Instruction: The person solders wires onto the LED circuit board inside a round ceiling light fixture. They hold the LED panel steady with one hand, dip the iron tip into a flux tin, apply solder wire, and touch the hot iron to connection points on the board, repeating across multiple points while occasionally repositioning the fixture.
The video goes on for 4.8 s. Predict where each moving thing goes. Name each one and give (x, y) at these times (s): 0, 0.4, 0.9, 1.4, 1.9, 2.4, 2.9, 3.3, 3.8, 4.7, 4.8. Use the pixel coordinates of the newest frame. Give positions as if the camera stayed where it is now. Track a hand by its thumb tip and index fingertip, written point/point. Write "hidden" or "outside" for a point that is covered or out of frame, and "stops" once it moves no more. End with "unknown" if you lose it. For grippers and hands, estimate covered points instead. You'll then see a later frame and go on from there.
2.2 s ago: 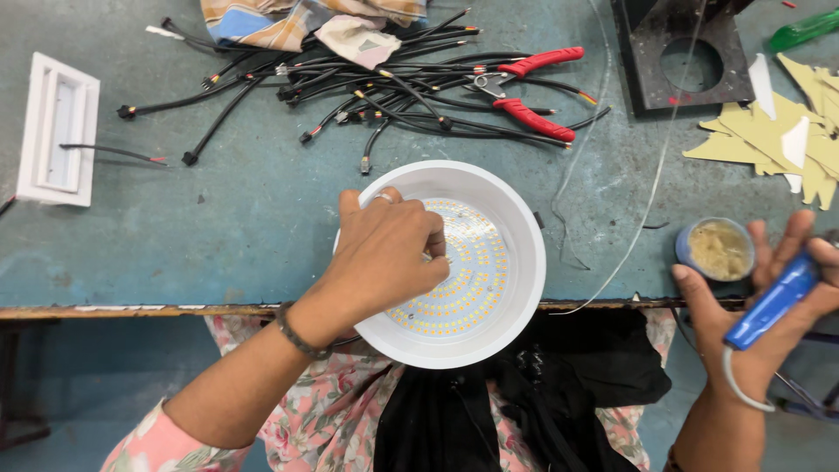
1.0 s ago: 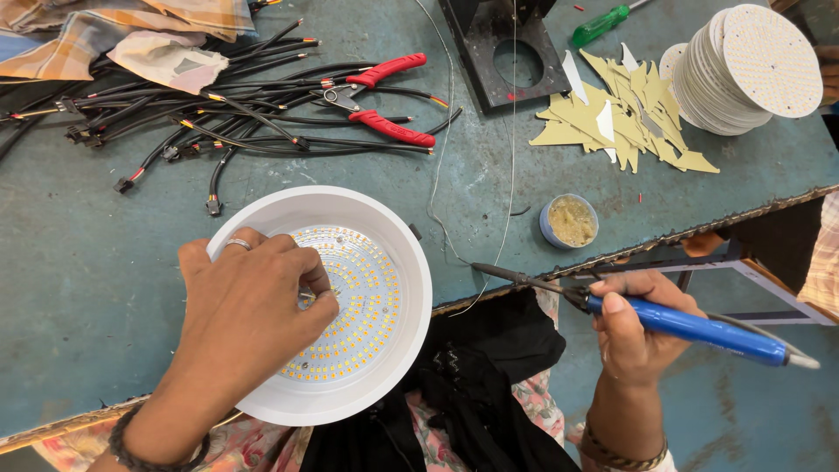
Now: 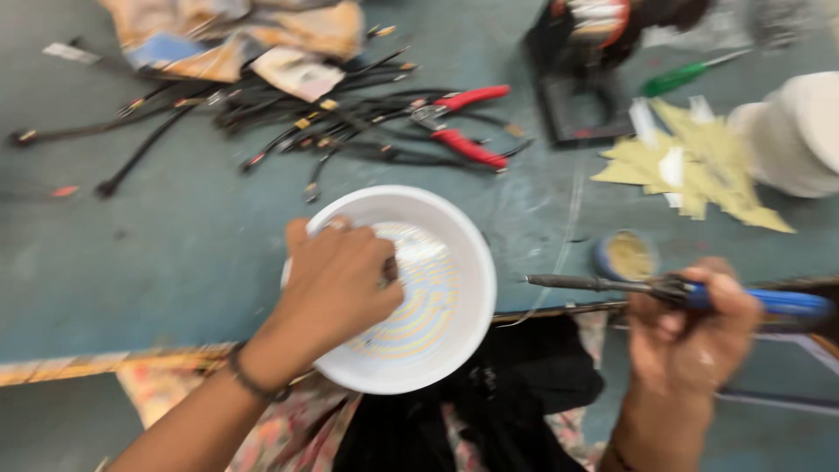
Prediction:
blue soldering iron: (692, 295) (586, 301) (552, 292) (548, 290) (542, 291) (574, 283) (577, 285) (598, 271) (512, 302) (503, 234) (500, 233)
round white LED light fixture: (389, 288) (393, 293) (392, 293) (391, 294) (389, 294) (390, 295) (392, 300) (394, 303) (388, 290) (382, 272) (381, 272)
left hand: (389, 285)/(382, 282) (389, 288)/(381, 291) (386, 288)/(382, 291) (387, 291)/(380, 293) (385, 293)/(380, 294) (390, 294)/(380, 294) (393, 293)/(383, 292) (391, 290)/(383, 292) (386, 284)/(380, 278) (371, 274)/(362, 274) (370, 273)/(361, 274)
right hand: (720, 287)/(692, 289) (566, 294)/(574, 282) (507, 286)/(511, 280) (499, 286)/(504, 280) (491, 286)/(494, 279) (535, 277)/(536, 270) (554, 277)/(555, 275) (606, 260)/(593, 263) (499, 331)/(509, 293) (475, 249)/(492, 228) (472, 246)/(487, 224)

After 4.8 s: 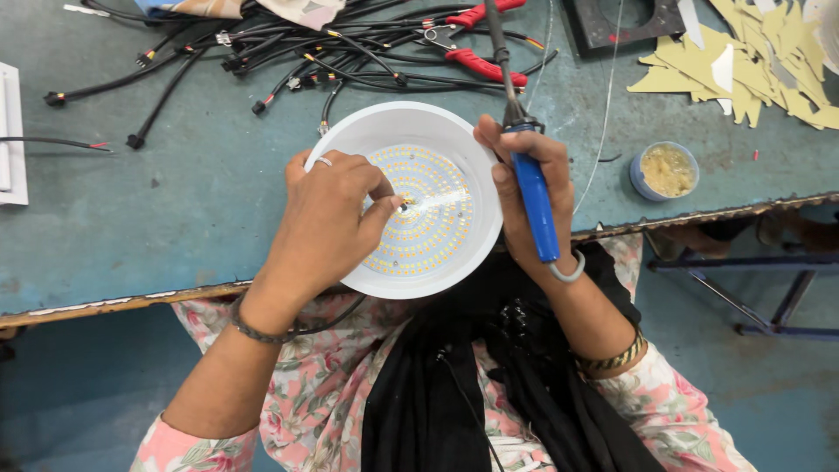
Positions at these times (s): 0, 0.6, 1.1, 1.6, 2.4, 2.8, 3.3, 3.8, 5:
blue soldering iron: (523, 151) (522, 155) (519, 161) (520, 170) (513, 170) (513, 169) (510, 167) (518, 161) (526, 164)
left hand: (394, 203)/(385, 205) (387, 190)/(376, 190) (362, 198)/(372, 187) (387, 208)/(389, 199) (371, 202)/(363, 192) (368, 200)/(367, 197) (470, 368)/(435, 354) (487, 251)/(475, 253) (489, 269)/(493, 250)

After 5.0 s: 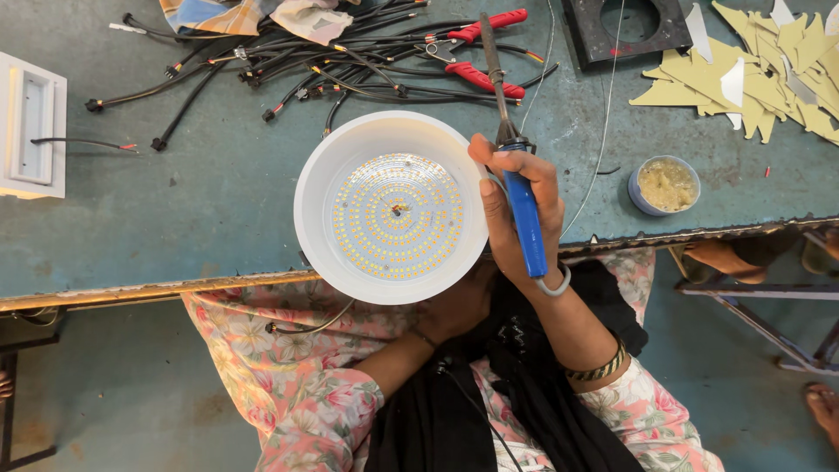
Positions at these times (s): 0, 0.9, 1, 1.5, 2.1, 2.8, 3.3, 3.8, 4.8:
blue soldering iron: (516, 174) (522, 163) (521, 161) (528, 156) (796, 89) (829, 126) (814, 181) (803, 204) outside
left hand: (491, 281)/(496, 261) (500, 280)/(491, 256) (497, 280)/(493, 258) (495, 271)/(487, 259) (496, 290)/(493, 269) (515, 252)/(507, 247) (510, 262)/(501, 250) (439, 261)/(437, 258) (423, 415)/(451, 405)
right hand: (483, 182)/(501, 158) (489, 174)/(507, 149) (488, 174)/(507, 147) (493, 176)/(517, 142) (792, 99)/(800, 56) outside/(831, 95) outside/(815, 162) (830, 209)/(807, 183) outside

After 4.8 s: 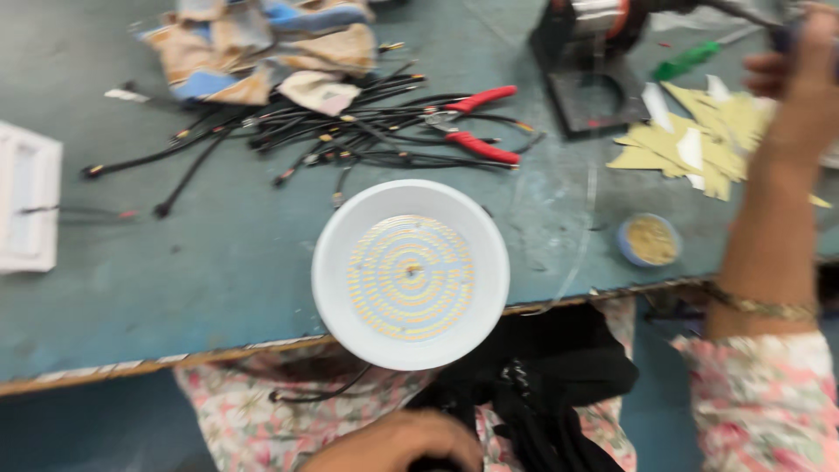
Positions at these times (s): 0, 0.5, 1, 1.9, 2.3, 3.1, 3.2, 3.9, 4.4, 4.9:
blue soldering iron: (793, 37) (758, 57) (728, 74) (736, 227) (729, 220) (513, 226) (502, 223) (484, 223) (482, 227) (478, 228)
small blue flux tin: (649, 240) (649, 240) (649, 240) (649, 240) (650, 239) (461, 276) (454, 273) (442, 267) (440, 271) (439, 275)
left hand: outside/(475, 469) (382, 278)/(382, 265) (402, 292)/(408, 291) (409, 272)/(404, 268) (407, 266)/(408, 265) (416, 265)/(417, 254) (417, 267)/(417, 253) (415, 265)/(410, 257) (414, 265)/(409, 257) (421, 268)/(412, 256)
right hand: (796, 33)/(796, 26) (749, 68)/(734, 68) (771, 201)/(742, 190) (631, 256)/(720, 220) (628, 248)/(714, 215) (471, 310)/(488, 220) (470, 309)/(480, 220) (458, 304)/(463, 222) (458, 306)/(461, 225) (457, 311)/(457, 226)

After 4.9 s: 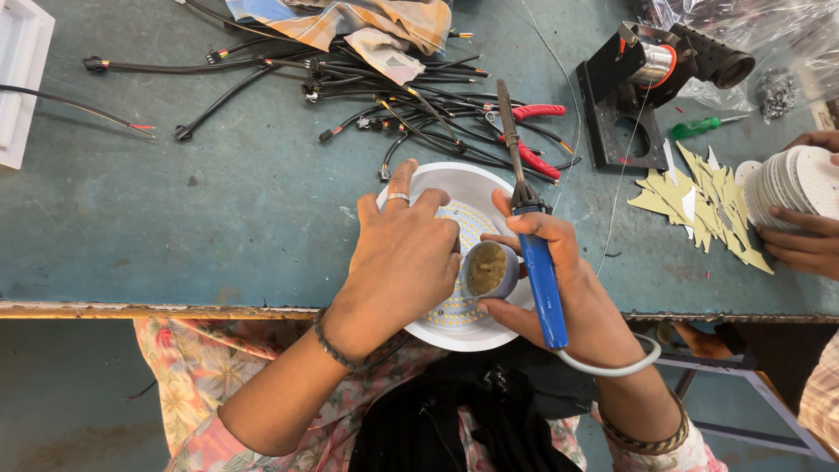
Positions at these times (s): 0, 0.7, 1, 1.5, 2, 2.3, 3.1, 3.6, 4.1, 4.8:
blue soldering iron: (530, 232) (534, 223) (538, 220) (542, 217) (549, 216) (620, 210) (509, 248) (728, 251) (726, 288) (709, 361)
small blue flux tin: (490, 270) (491, 260) (493, 257) (494, 253) (498, 251) (544, 240) (487, 270) (639, 259) (668, 270) (671, 262)
round white LED light fixture: (456, 256) (457, 253) (458, 254) (458, 255) (459, 255) (457, 257) (459, 258) (453, 261) (440, 264) (404, 277)
left hand: (449, 260)/(440, 246) (448, 258)/(439, 242) (446, 257)/(440, 245) (447, 258)/(439, 245) (448, 255)/(443, 244) (445, 255)/(441, 247) (444, 253)/(442, 243) (438, 263)/(433, 260) (433, 266)/(420, 261) (415, 282)/(402, 274)
right hand: (484, 309)/(515, 226) (484, 300)/(520, 217) (485, 296)/(524, 214) (485, 292)/(525, 209) (491, 289)/(534, 207) (528, 280)/(602, 205) (497, 303)/(494, 246) (598, 288)/(706, 250) (629, 288)/(726, 276) (702, 376)/(716, 348)

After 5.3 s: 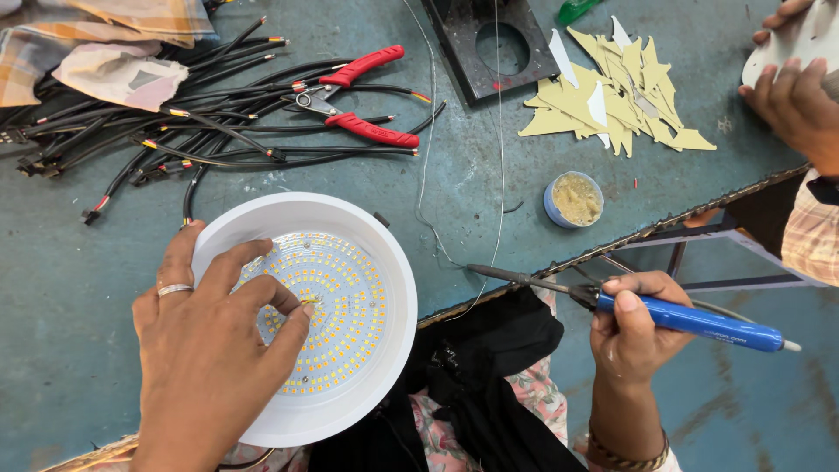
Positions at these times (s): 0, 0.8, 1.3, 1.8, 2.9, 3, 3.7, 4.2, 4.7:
blue soldering iron: (629, 305) (638, 257) (644, 239) (618, 232) (507, 246) (500, 245) (468, 249) (483, 228) (463, 219)
round white LED light fixture: (290, 319) (297, 313) (317, 295) (323, 290) stops
left hand: (302, 317)/(285, 311) (308, 307)/(290, 299) (309, 291)/(292, 279) (309, 289)/(299, 292) (310, 293)/(301, 293) stops
right hand: (629, 294)/(621, 291) (664, 241)/(640, 246) (661, 219)/(640, 239) (636, 212)/(609, 230) (482, 236)/(485, 239) (469, 241)/(472, 241) (423, 251)/(432, 243) (441, 227)/(448, 233) (419, 223)/(426, 226)

